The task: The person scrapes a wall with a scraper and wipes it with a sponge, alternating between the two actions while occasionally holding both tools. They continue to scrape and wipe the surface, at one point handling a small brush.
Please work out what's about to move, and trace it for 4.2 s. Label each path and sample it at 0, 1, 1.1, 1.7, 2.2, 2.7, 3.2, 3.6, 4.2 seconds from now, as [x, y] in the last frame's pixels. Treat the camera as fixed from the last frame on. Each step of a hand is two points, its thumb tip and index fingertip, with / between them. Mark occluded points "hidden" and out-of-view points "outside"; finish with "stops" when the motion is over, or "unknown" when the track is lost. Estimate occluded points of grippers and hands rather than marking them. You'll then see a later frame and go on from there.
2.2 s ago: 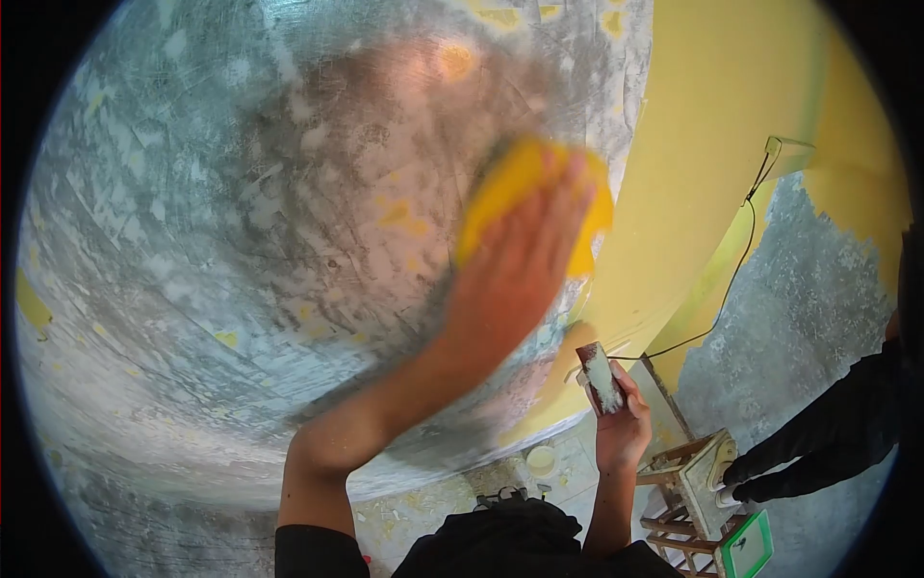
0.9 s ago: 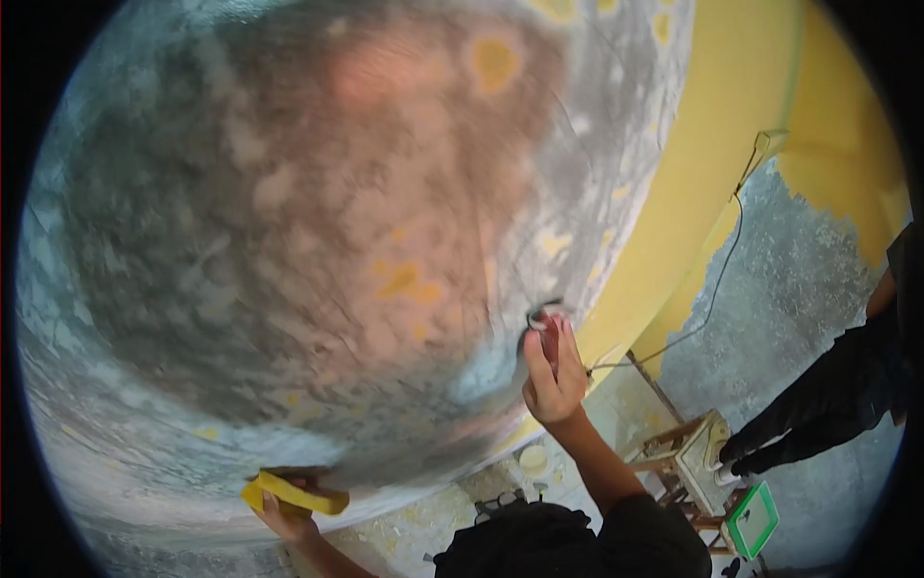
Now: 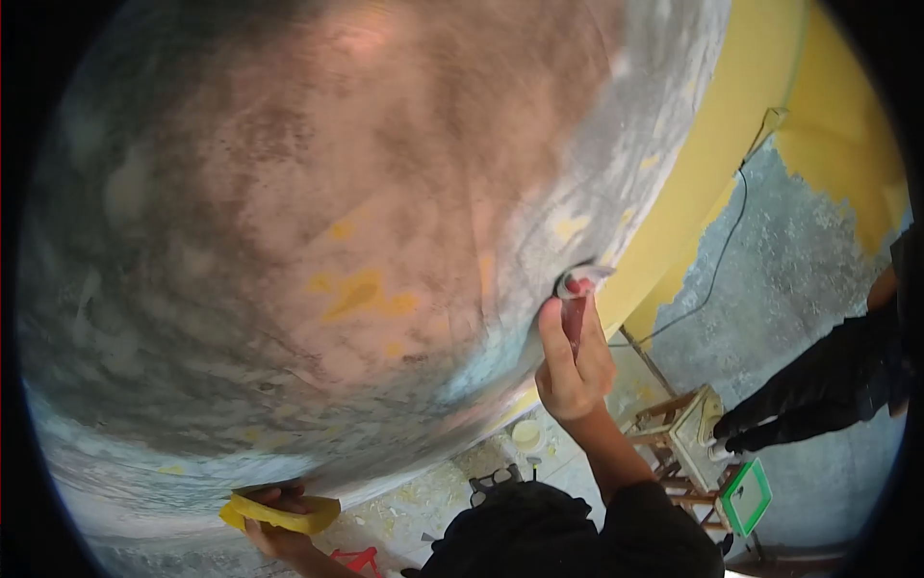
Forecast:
yellow sponge: [280, 512] [283, 516] [283, 516] [178, 541] [476, 431] [351, 499] [276, 503] stops
worn red and white scraper: [576, 308] [576, 286] [595, 235] [581, 403] [620, 400] [615, 380] [629, 188] [578, 274] [580, 244]
left hand: [242, 512]/[266, 488] [246, 520]/[261, 488] [247, 516]/[261, 484] outside/[175, 566] [486, 444]/[496, 417] [325, 501]/[337, 493] [235, 507]/[236, 483] [233, 507]/[235, 482] [228, 514]/[241, 490]
right hand: [546, 311]/[542, 285] [551, 316]/[539, 288] [569, 295]/[556, 259] [585, 428]/[575, 404] [624, 424]/[620, 399] [610, 402]/[612, 375] [575, 230]/[578, 194] [553, 275]/[539, 258] [562, 267]/[534, 247]

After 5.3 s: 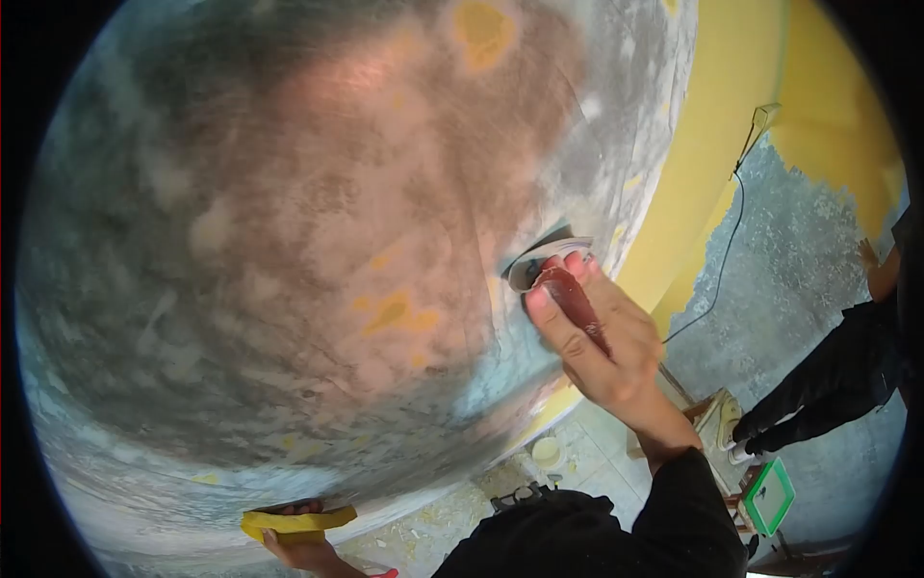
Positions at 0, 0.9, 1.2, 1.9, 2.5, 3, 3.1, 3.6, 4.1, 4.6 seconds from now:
yellow sponge: [297, 522] outside [563, 332] [400, 494] [321, 507] stops
worn red and white scraper: [567, 290] [622, 399] [669, 395] [624, 389] [616, 243] [635, 242] [671, 153] [663, 120] [685, 118] [602, 321]
left hand: [257, 529]/[277, 508] outside [566, 347]/[601, 298] [386, 501]/[387, 496] [283, 507]/[280, 491] [284, 519]/[304, 508] [279, 518]/[301, 507] [276, 519]/[301, 506] [276, 526]/[293, 503] [273, 506]/[270, 490]
right hand: [543, 303]/[520, 286] [624, 421]/[618, 400] [671, 412]/[671, 385] [634, 404]/[631, 381] [593, 258]/[591, 220] [607, 233]/[626, 178] [631, 213]/[643, 158] [641, 182]/[639, 122] [640, 174]/[649, 120] [604, 341]/[585, 314]

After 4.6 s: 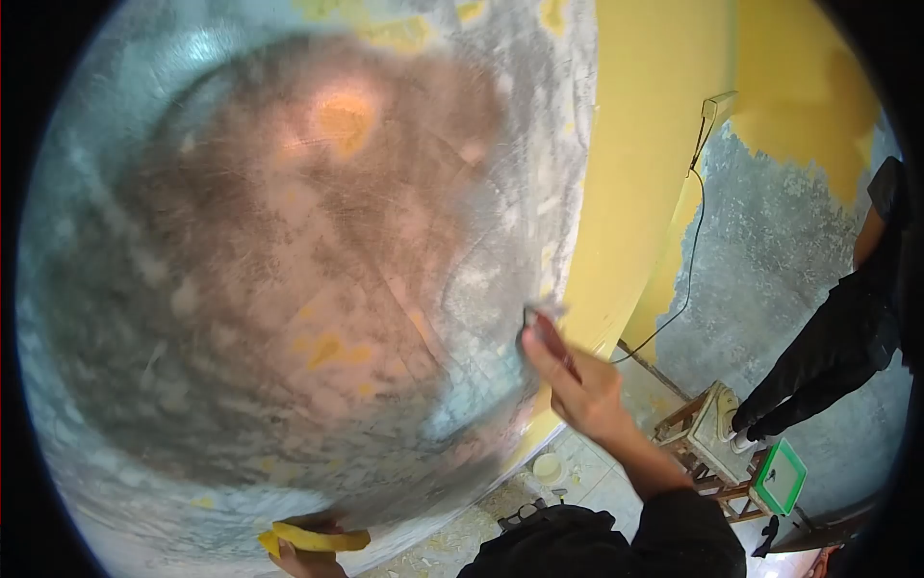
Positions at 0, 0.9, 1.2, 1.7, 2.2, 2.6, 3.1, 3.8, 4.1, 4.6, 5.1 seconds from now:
yellow sponge: [313, 539] [529, 331] [478, 474] [417, 567] [397, 554] [383, 546] [384, 552] [376, 553] [364, 560] outside [247, 549]
worn red and white scraper: [550, 338] [615, 390] [608, 402] [519, 450] [482, 491] [502, 489] [500, 483] [503, 476] [506, 473] [595, 388] [363, 273]
left hand: [271, 536]/[268, 523] [537, 354]/[562, 313] [502, 480]/[498, 467] [395, 563]/[407, 556] [402, 552]/[387, 540] [383, 549]/[372, 542] [381, 555]/[371, 548] [370, 555]/[362, 549] [358, 563]/[351, 558] outside [288, 549]/[244, 546]
right hand: [557, 357]/[530, 334] [626, 406]/[618, 385] [622, 414]/[612, 393] [544, 450]/[526, 422] [501, 482]/[481, 471] [505, 481]/[500, 478] [500, 489]/[497, 474] [505, 483]/[500, 461] [516, 469]/[506, 459] [600, 423]/[605, 378] [371, 388]/[343, 318]

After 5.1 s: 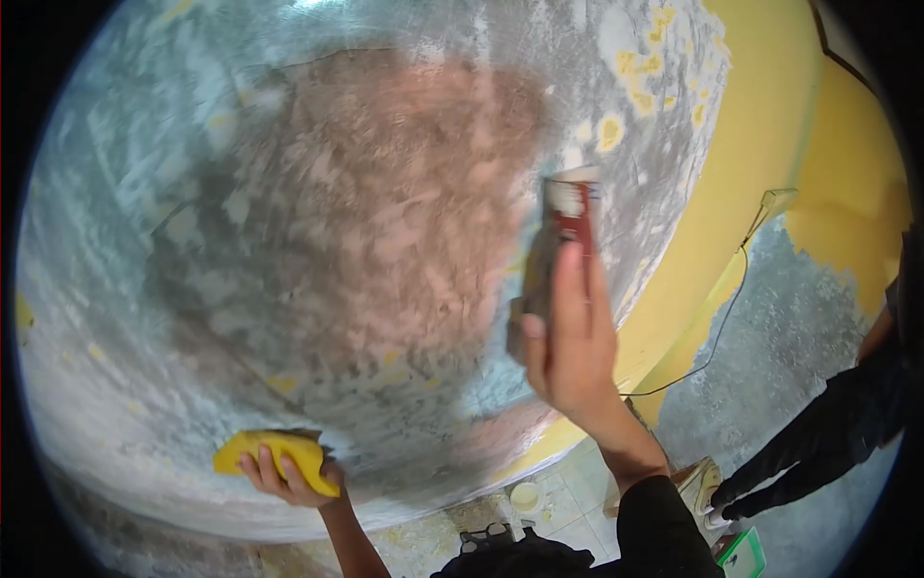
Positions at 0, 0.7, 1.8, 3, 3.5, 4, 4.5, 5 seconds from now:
worn red and white scraper: [572, 221] [577, 303] [605, 263] [563, 321] [522, 359] [570, 290] [597, 262] [567, 306]
left hand: [323, 469]/[277, 454] [311, 471]/[274, 450] [292, 451]/[273, 455] [326, 451]/[296, 447] [324, 457]/[293, 451] [329, 463]/[296, 455] [330, 464]/[294, 452] [314, 472]/[277, 454]
right hand: [527, 309]/[558, 241] [511, 363]/[552, 301] [541, 331]/[573, 265] [457, 400]/[499, 327] [444, 426]/[473, 357] [482, 376]/[554, 286] [486, 377]/[536, 287] [486, 375]/[524, 303]

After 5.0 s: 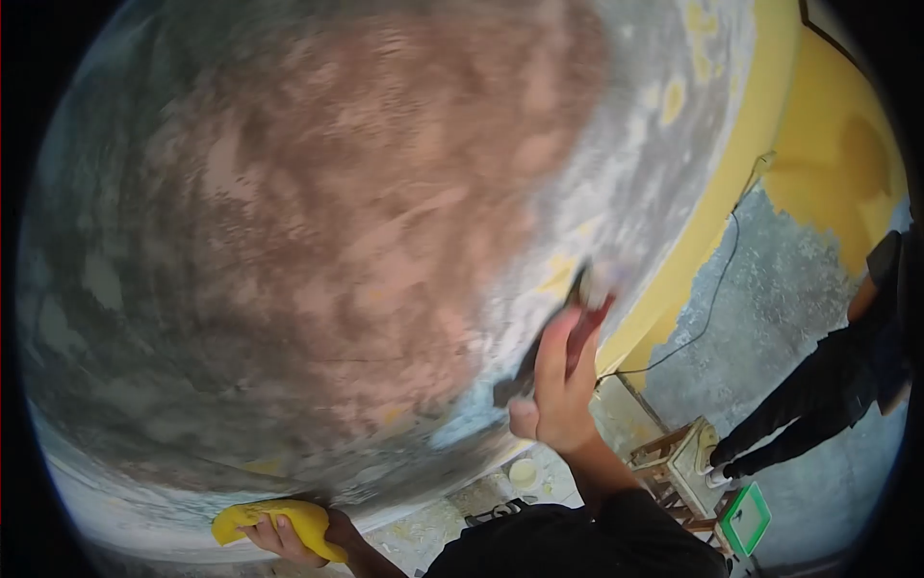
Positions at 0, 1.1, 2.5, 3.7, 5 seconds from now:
yellow sponge: [279, 525] [278, 522] [433, 553] [317, 535] outside
worn red and white scraper: [588, 311] [570, 345] [575, 427] [673, 383] [649, 353]
left hand: [317, 524]/[273, 510] [302, 528]/[267, 511] [427, 572]/[405, 561] [322, 547]/[276, 513] [386, 568]/[383, 563]
right hand: [499, 402]/[535, 311] [516, 412]/[537, 339] [605, 435]/[579, 413] [713, 397]/[684, 371] [633, 384]/[653, 341]

